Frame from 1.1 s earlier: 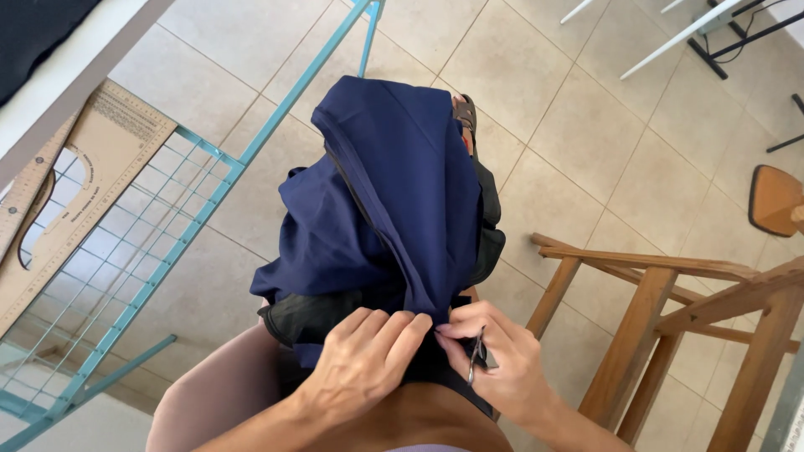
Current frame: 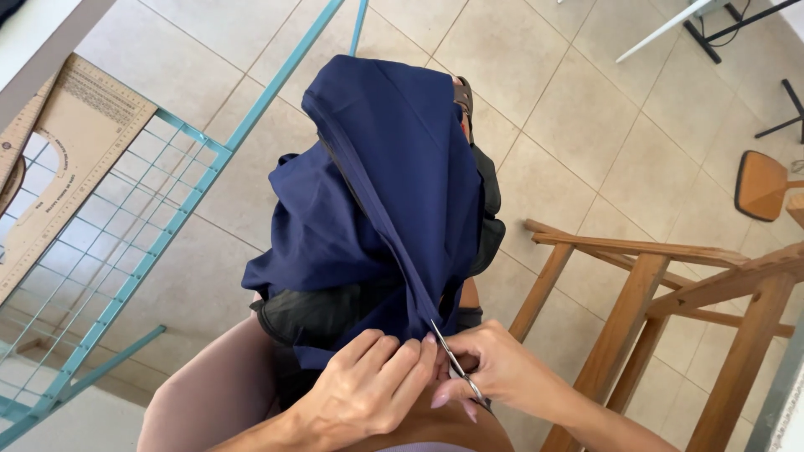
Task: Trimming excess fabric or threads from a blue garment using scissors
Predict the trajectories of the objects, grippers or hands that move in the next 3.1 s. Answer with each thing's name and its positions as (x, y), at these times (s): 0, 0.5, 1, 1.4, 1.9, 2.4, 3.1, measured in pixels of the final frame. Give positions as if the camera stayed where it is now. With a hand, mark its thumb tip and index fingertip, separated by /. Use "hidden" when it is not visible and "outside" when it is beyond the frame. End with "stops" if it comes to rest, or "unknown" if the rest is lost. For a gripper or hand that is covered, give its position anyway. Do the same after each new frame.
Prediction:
small metal scissors: (460, 369) (462, 367) (463, 365) (464, 362) (466, 366) (464, 361) (496, 369)
left hand: (429, 359)/(431, 340) (432, 362)/(432, 342) (436, 372)/(439, 346) (437, 372)/(438, 347) (442, 376)/(438, 348) (454, 387)/(442, 353) (429, 365)/(431, 355)
right hand: (424, 404)/(451, 387) (428, 403)/(450, 401) (428, 399)/(458, 393) (427, 393)/(457, 391) (429, 393)/(455, 398) (429, 391)/(462, 391) (451, 384)/(463, 369)

